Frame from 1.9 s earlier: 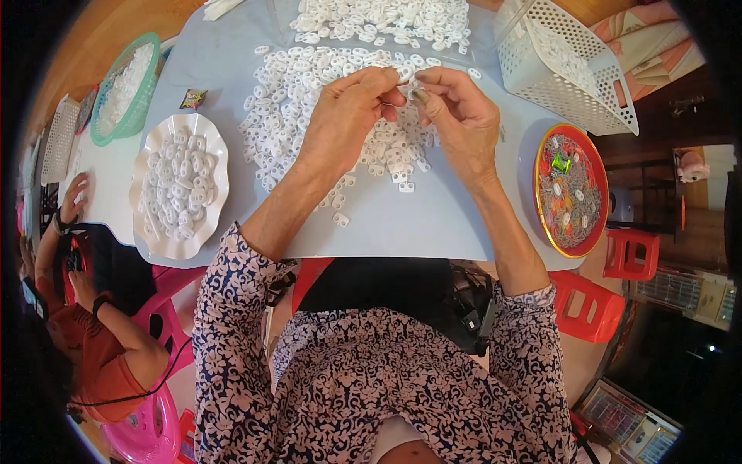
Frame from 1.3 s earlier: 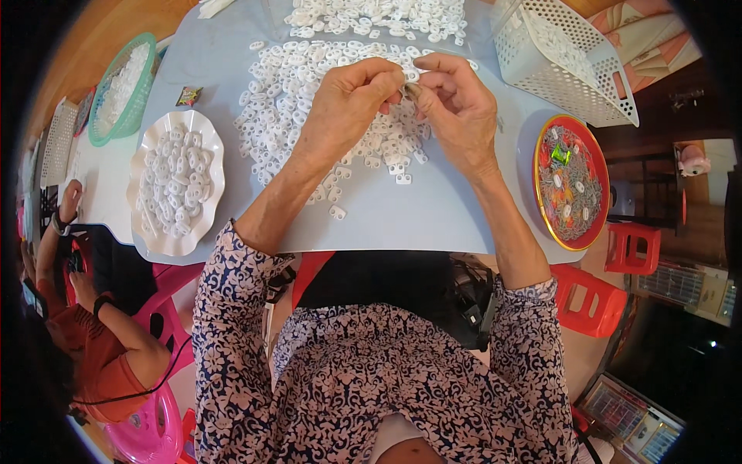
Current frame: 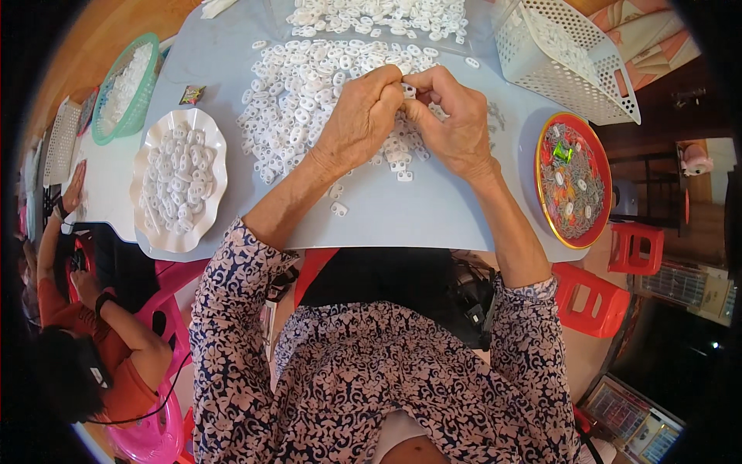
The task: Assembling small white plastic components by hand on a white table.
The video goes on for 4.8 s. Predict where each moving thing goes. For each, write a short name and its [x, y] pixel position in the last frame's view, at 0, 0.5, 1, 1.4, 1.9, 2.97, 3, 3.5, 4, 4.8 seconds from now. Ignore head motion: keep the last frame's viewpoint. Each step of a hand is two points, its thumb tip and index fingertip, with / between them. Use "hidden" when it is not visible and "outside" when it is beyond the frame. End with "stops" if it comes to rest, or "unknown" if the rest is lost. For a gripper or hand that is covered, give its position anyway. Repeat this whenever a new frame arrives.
bunch of small grey metal clips: hidden hidden hidden hidden hidden [416, 88] [416, 89] [437, 109] stops
left hand: [393, 85]/[391, 98] [393, 86]/[390, 104] [404, 94]/[397, 97] [386, 74]/[390, 90] [379, 65]/[388, 88] [409, 97]/[412, 107] [410, 97]/[414, 108] [422, 116]/[425, 129] [427, 119]/[427, 131] [426, 120]/[430, 108]
right hand: [403, 103]/[411, 86] [405, 98]/[409, 87] [417, 83]/[410, 80] [535, 30]/[532, 27] [469, 105]/[467, 102] [423, 86]/[416, 78] [423, 87]/[416, 78] [445, 105]/[441, 90] [444, 112]/[441, 92] [447, 104]/[437, 118]

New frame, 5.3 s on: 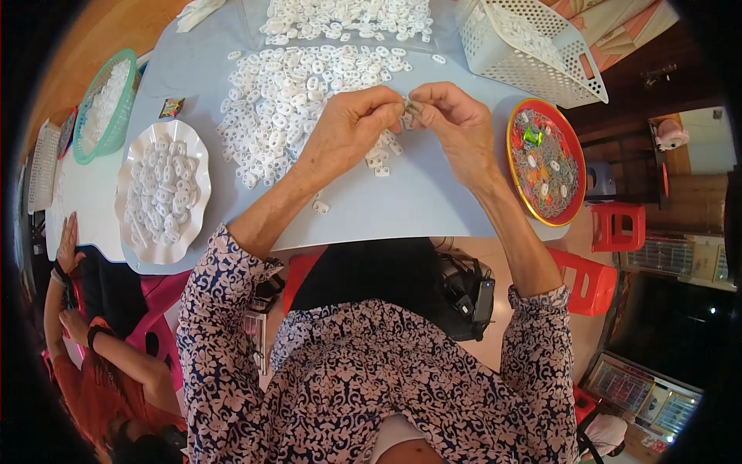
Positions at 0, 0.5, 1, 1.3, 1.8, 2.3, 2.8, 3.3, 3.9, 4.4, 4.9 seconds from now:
bunch of small grey metal clips: [407, 110] [410, 113] [410, 112] [411, 114] [407, 118] [409, 117] [411, 116] [408, 119] [411, 120] stops
left hand: [396, 110]/[400, 116] [397, 110]/[405, 117] [398, 113]/[404, 116] [398, 118]/[403, 106] [394, 113]/[401, 114] [399, 113]/[404, 125] [400, 120]/[404, 117] [397, 119]/[402, 125] [400, 122]/[403, 121] [403, 127]/[406, 128] [405, 122]/[403, 134]
right hand: [416, 106]/[410, 100] [417, 116]/[418, 96] [420, 112]/[411, 121] [422, 110]/[412, 122] [417, 122]/[410, 121] [441, 131]/[442, 129] [417, 114]/[412, 126] [414, 116]/[408, 124] [417, 121]/[414, 123] [424, 125]/[421, 124] [428, 131]/[427, 130]

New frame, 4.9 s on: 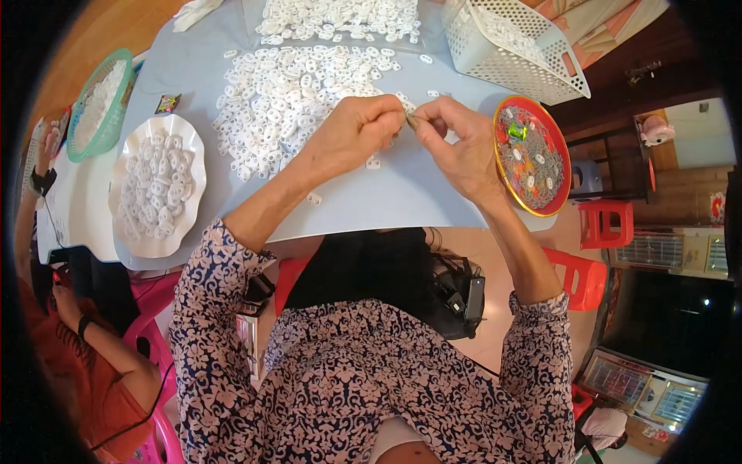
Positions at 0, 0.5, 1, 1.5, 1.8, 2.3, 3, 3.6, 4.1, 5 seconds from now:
left hand: [398, 116]/[396, 129] [402, 121]/[409, 116] [401, 108]/[408, 123] [397, 111]/[401, 111] [396, 108]/[399, 120] [392, 99]/[399, 112] [389, 102]/[393, 121] [396, 113]/[400, 125] [399, 126]/[397, 125] [399, 137]/[400, 138]
right hand: [420, 125]/[419, 124] [423, 119]/[419, 127] [422, 122]/[419, 118] [417, 115]/[415, 113] [415, 118]/[416, 112] [419, 106]/[409, 110] [414, 109]/[409, 113] [415, 109]/[408, 106] [415, 120]/[408, 121] [411, 135]/[411, 132]

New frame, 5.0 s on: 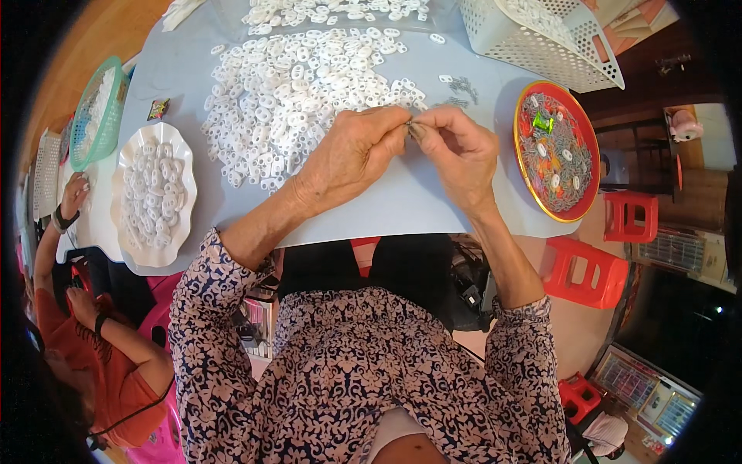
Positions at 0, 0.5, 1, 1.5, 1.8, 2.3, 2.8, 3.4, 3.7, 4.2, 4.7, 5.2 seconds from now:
left hand: [403, 133]/[404, 133] [400, 124]/[408, 134] [400, 129]/[405, 124] [402, 117]/[408, 132] [403, 119]/[405, 138] [401, 122]/[409, 138] [400, 117]/[411, 130] [393, 119]/[400, 134] [387, 106]/[393, 123] [401, 133]/[403, 141] [397, 131]/[395, 143] [411, 154]/[411, 160]
right hand: [417, 129]/[417, 126] [419, 131]/[417, 126] [417, 131]/[414, 124] [420, 133]/[420, 129] [416, 132]/[414, 124] [418, 130]/[416, 121] [421, 135]/[419, 130] [475, 134]/[472, 132] [475, 141]/[475, 129] [440, 155]/[441, 151] [440, 126]/[438, 119] [411, 83]/[403, 73]

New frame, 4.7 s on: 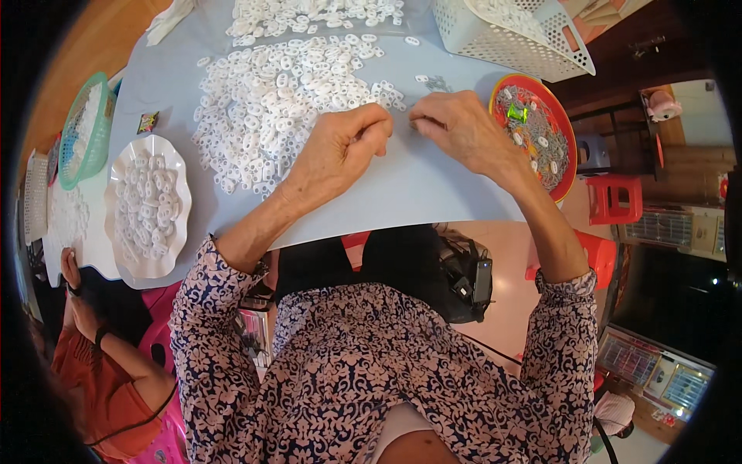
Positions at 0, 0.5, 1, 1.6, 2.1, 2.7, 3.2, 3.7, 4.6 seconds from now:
white oval plastic buckle piece: hidden hidden [382, 90] [367, 92] [362, 96] [369, 101] [367, 99] [369, 104] [373, 106]
left hand: [382, 130]/[381, 142] [397, 151]/[396, 157] [375, 117]/[376, 129] [362, 99]/[369, 110] [361, 105]/[364, 120] [365, 108]/[368, 125] [363, 106]/[365, 123] [362, 112]/[364, 123] [368, 113]/[368, 131]
right hand: [422, 124]/[419, 117] [391, 85]/[383, 76] [391, 89]/[390, 84] [376, 80]/[375, 92] [416, 108]/[413, 100] [413, 125]/[413, 118] [381, 93]/[375, 86] [382, 96]/[382, 76] [384, 97]/[383, 98]

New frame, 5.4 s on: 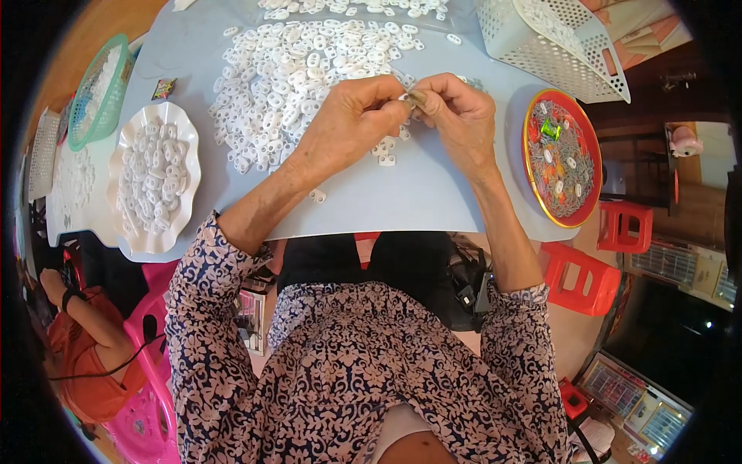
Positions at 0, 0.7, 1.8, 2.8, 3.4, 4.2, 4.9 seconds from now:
white oval plastic buckle piece: [406, 99] [410, 107] [416, 101] [410, 98] [463, 78] [454, 76] [419, 99]
left hand: [400, 108]/[397, 119] [405, 116]/[396, 128] [404, 109]/[402, 125] [398, 104]/[405, 115] [459, 45]/[463, 43] [407, 55]/[404, 50] [401, 75]/[409, 84]
right hand: [416, 94]/[411, 96] [420, 101]/[413, 90] [425, 92]/[420, 98] [423, 90]/[417, 94] [466, 80]/[462, 76] [457, 83]/[456, 80] [428, 101]/[428, 79]

